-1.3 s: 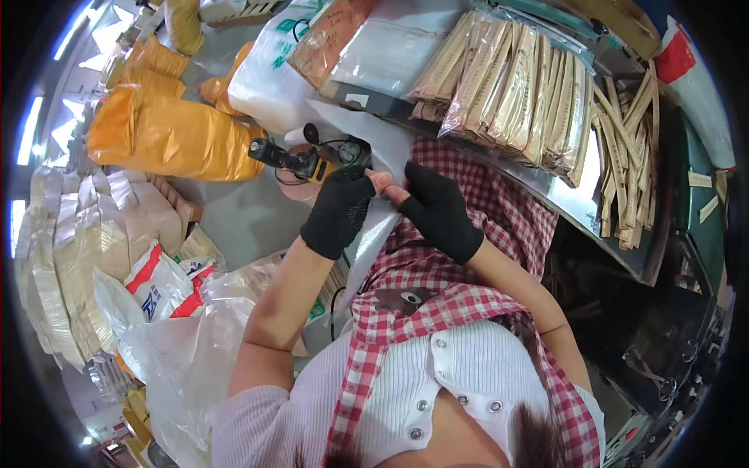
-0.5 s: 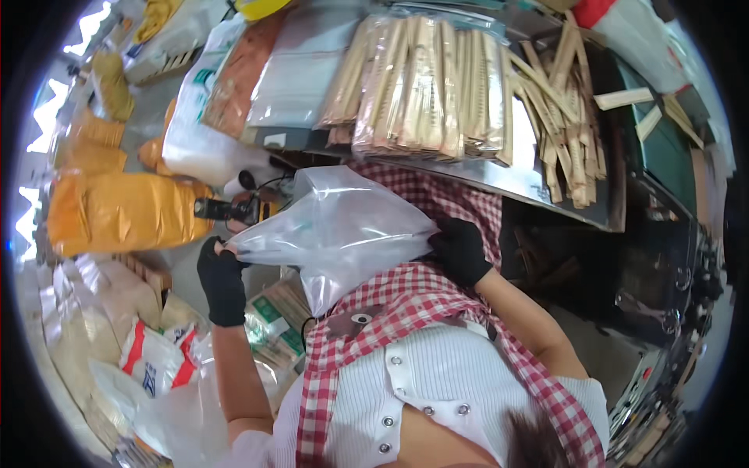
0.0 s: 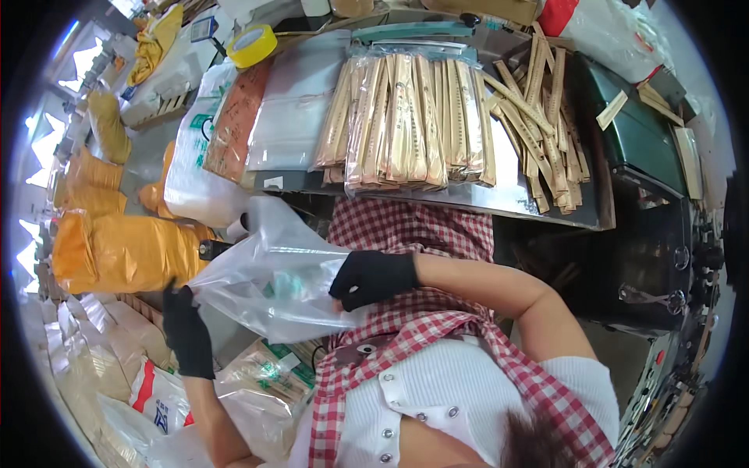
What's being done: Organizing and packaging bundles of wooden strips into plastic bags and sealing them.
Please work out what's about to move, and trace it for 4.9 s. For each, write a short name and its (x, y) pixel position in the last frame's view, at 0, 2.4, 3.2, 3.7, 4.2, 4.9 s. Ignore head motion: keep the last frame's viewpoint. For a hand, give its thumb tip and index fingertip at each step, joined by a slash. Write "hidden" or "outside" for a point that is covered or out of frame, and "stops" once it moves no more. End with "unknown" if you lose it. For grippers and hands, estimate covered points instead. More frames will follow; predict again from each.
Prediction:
large translucent plastic bag: (276, 278) (271, 244) (286, 260) hidden hidden (312, 251)
bundle of printed wooden strips: (538, 129) (538, 129) (538, 129) (538, 129) (531, 136) (510, 184)
bagged pack of wooden strips: (396, 121) (256, 244) hidden hidden hidden hidden
left hand: (196, 297)/(194, 284) (278, 356)/(258, 341) (272, 302)/(283, 301) (380, 206)/(369, 191) (516, 114)/(484, 94) (489, 213)/(473, 191)
right hand: (347, 283)/(340, 267) (247, 211)/(236, 207) (294, 249)/(292, 240) (609, 111)/(614, 110) (558, 99)/(569, 97) (521, 204)/(526, 199)

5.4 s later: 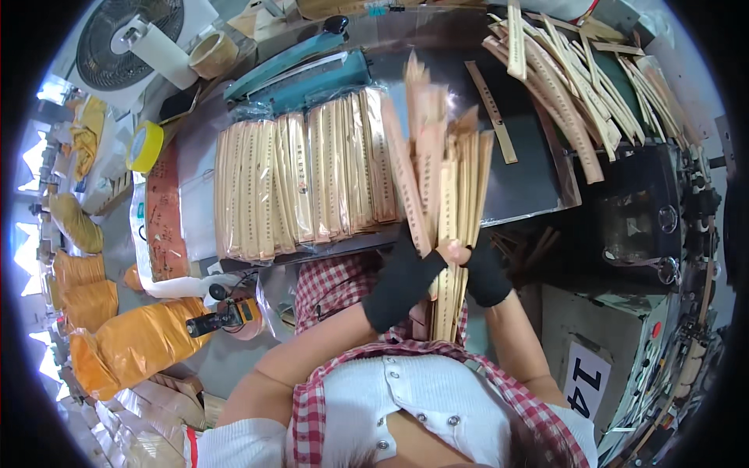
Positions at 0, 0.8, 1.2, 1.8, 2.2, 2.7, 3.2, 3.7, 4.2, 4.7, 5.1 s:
bundle of printed wooden strips: (442, 199) (467, 84) (451, 100) (375, 166) (319, 278) (296, 283) (310, 274) (317, 272) (353, 276) (357, 257) (330, 193)
small clear plastic bag: hidden hidden hidden hidden hidden (212, 215) (206, 218) (229, 194) (278, 148) (345, 231) (330, 186)
left hand: (450, 248)/(435, 224) (473, 141)/(424, 65) (471, 172)/(417, 65) (398, 192)/(374, 73) (322, 255)/(356, 201) (219, 207)/(213, 201) (204, 206)/(202, 204) (225, 199)/(237, 208) (364, 180)/(354, 184) (335, 324)/(326, 297) (331, 289)/(327, 277)
right hand: (447, 246)/(442, 220) (428, 157)/(475, 75) (423, 159)/(473, 79) (379, 219)/(404, 82) (311, 223)/(280, 166) (280, 213)/(272, 197) (294, 195)/(289, 183) (302, 200)/(294, 192) (332, 162)/(305, 130) (390, 336)/(395, 286) (417, 238)/(407, 232)

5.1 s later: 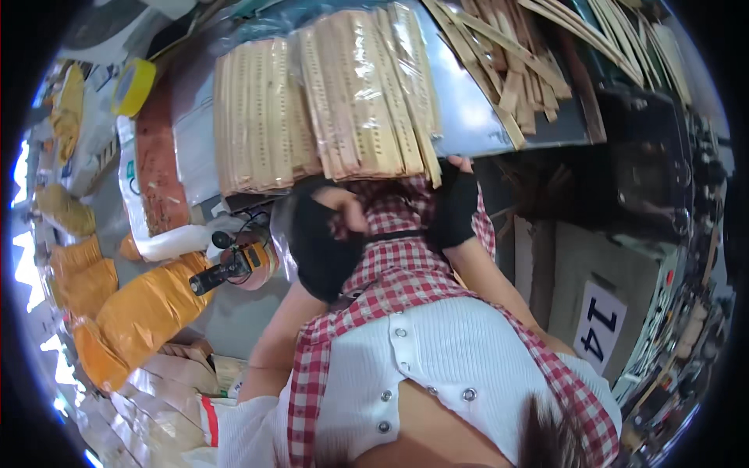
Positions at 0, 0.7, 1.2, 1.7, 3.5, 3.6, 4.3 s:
bundle of printed wooden strips: (365, 99) (367, 99) (351, 97) (368, 199) (338, 58) (340, 57) (379, 60)
small clear plastic bag: (365, 91) (367, 91) (350, 89) (367, 194) (336, 52) (338, 51) (378, 52)
stack of bagged wooden strips: (415, 76) (415, 76) (415, 76) (415, 76) (415, 76) (415, 76) (392, 122)
left hand: (368, 211)/(365, 197) (366, 133)/(363, 107) (312, 152)/(301, 134) (356, 296)/(340, 276) (310, 59)/(309, 51) (307, 63)/(308, 58) (375, 68)/(359, 48)
right hand: (451, 157)/(438, 151) (470, 234)/(469, 234) (449, 143)/(442, 109) (465, 260)/(471, 249) outside outside (393, 45)/(393, 54)

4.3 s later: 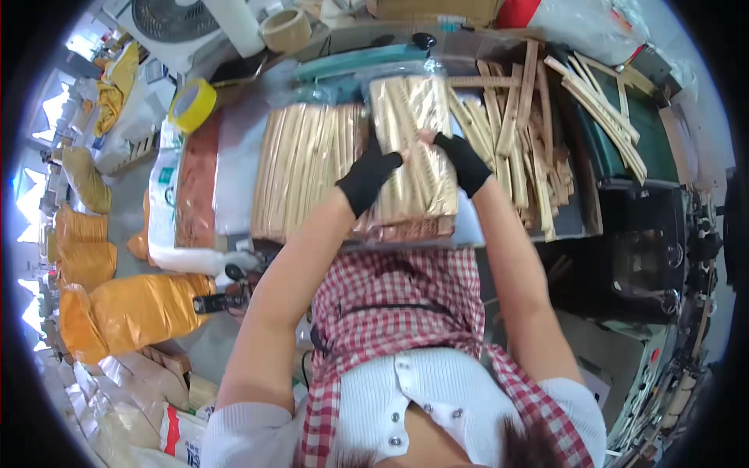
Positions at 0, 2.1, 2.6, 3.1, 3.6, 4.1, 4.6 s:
large translucent plastic bag: hidden (277, 343) (255, 340) (261, 381) (276, 323) hidden hidden
bundle of printed wooden strips: (412, 150) (263, 272) (244, 304) hidden hidden hidden hidden
small clear plastic bag: (412, 143) (268, 263) (244, 304) hidden hidden hidden hidden
stack of bagged wooden strips: (412, 205) (262, 306) (245, 312) hidden hidden hidden hidden
left hand: (407, 158)/(398, 136) (189, 302)/(178, 289) (176, 327)/(180, 322) (190, 437)/(192, 431) (229, 363)/(231, 362) (450, 143)/(464, 118) (490, 64)/(493, 62)
right hand: (425, 139)/(423, 145) (250, 320)/(247, 289) (251, 309)/(254, 285) (252, 324)/(253, 309) (236, 298)/(237, 287) (523, 109)/(546, 107) (543, 131)/(563, 123)

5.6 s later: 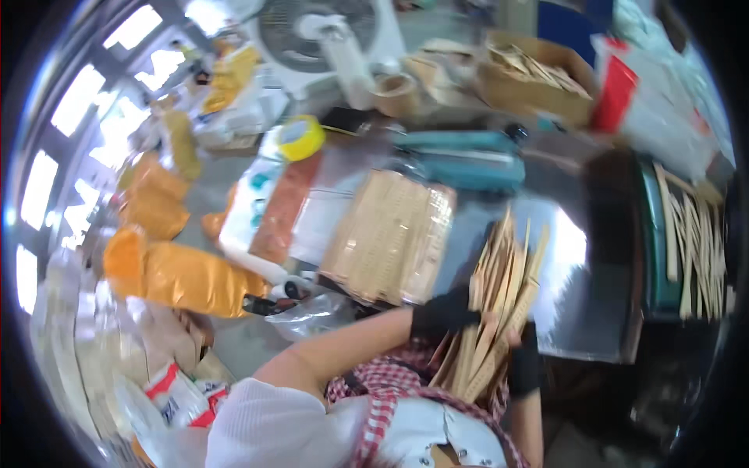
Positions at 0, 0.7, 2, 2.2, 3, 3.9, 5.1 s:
bundle of printed wooden strips: (491, 316) (539, 219) (393, 351) (379, 349) (407, 330) (446, 358) (451, 308)
small clear plastic bag: hidden hidden hidden hidden (311, 223) (438, 220) (456, 293)
left hand: (485, 303)/(480, 260) (511, 288)/(484, 194) (420, 295)/(442, 270) (396, 323)/(418, 287) (291, 192)/(290, 190) (492, 304)/(479, 297) (392, 387)/(402, 382)
right hand: (502, 316)/(514, 294) (487, 309)/(551, 215) (399, 292)/(389, 254) (385, 285)/(374, 265) (420, 262)/(413, 264) (481, 249)/(479, 221) (424, 376)/(433, 357)

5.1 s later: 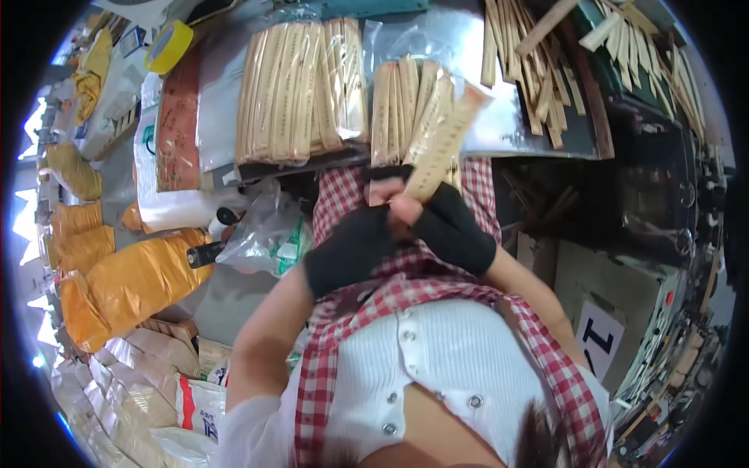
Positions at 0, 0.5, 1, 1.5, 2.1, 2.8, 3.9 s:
bundle of printed wooden strips: (412, 123) (422, 116) (410, 170) (438, 57) (400, 161) (395, 61) (378, 69)
small clear plastic bag: (412, 105) (422, 98) (410, 164) (447, 37) (408, 161) (393, 55) (377, 60)
stack of bagged wooden strips: (298, 94) (298, 94) (298, 94) (298, 94) (298, 94) (298, 94) (282, 106)
single wooden strip: (445, 146) (411, 166) (424, 190) hidden hidden hidden hidden
left hand: (385, 240)/(392, 230) (413, 135)/(402, 126) (376, 232)/(365, 227) outside (422, 173)/(412, 82) (374, 19)/(377, 15) (271, 93)/(248, 104)
right hand: (419, 199)/(417, 177) (447, 174)/(462, 132) (455, 232)/(459, 218) (599, 25)/outside (450, 70)/(477, 74) outside (403, 75)/(390, 65)

